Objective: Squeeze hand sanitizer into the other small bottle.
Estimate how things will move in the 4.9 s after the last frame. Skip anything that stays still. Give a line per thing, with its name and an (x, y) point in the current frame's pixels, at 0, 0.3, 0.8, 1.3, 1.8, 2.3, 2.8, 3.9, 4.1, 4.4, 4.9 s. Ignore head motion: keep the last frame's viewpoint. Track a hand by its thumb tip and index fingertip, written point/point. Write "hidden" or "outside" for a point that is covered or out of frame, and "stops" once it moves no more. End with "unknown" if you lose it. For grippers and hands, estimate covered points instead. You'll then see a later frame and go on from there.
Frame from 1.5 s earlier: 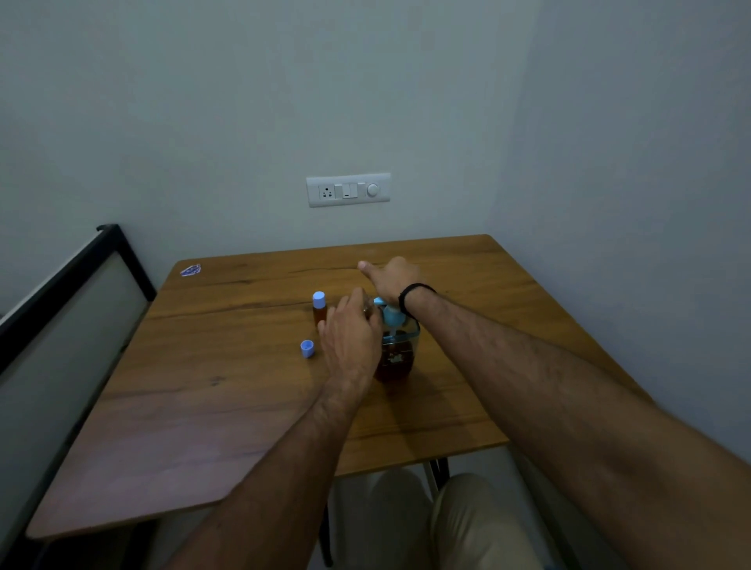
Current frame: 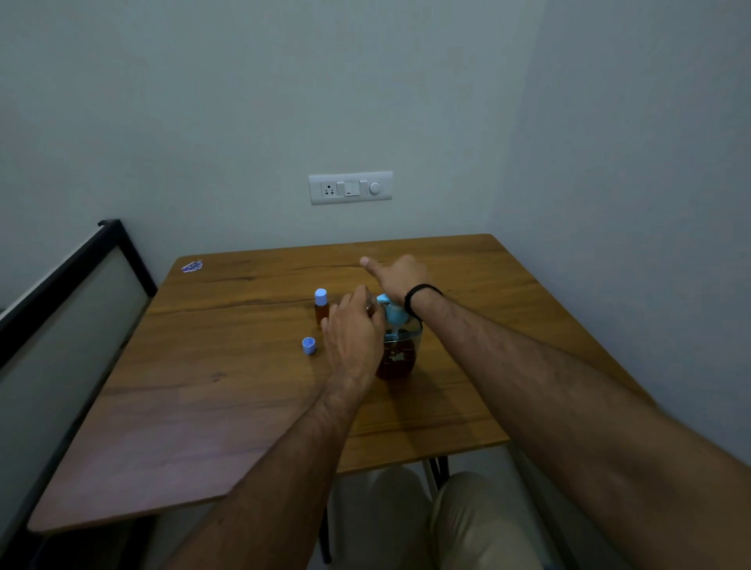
right hand: (364, 256)/(384, 288) (362, 250)/(379, 287) (358, 250)/(382, 288) (359, 246)/(378, 290) (363, 241)/(376, 289) (363, 243)/(376, 286) (362, 249)/(383, 286) (359, 247)/(369, 291) (362, 248)/(370, 294) (371, 248)/(379, 282) (373, 251)/(378, 287)

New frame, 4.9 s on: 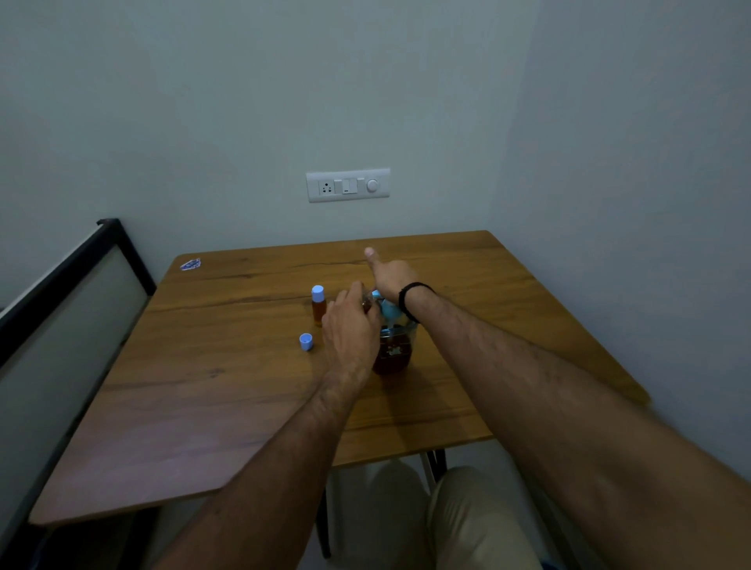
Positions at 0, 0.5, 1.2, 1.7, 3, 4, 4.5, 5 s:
right hand: (369, 248)/(374, 284) (364, 247)/(370, 287) (363, 243)/(372, 283) (360, 244)/(370, 284) stops

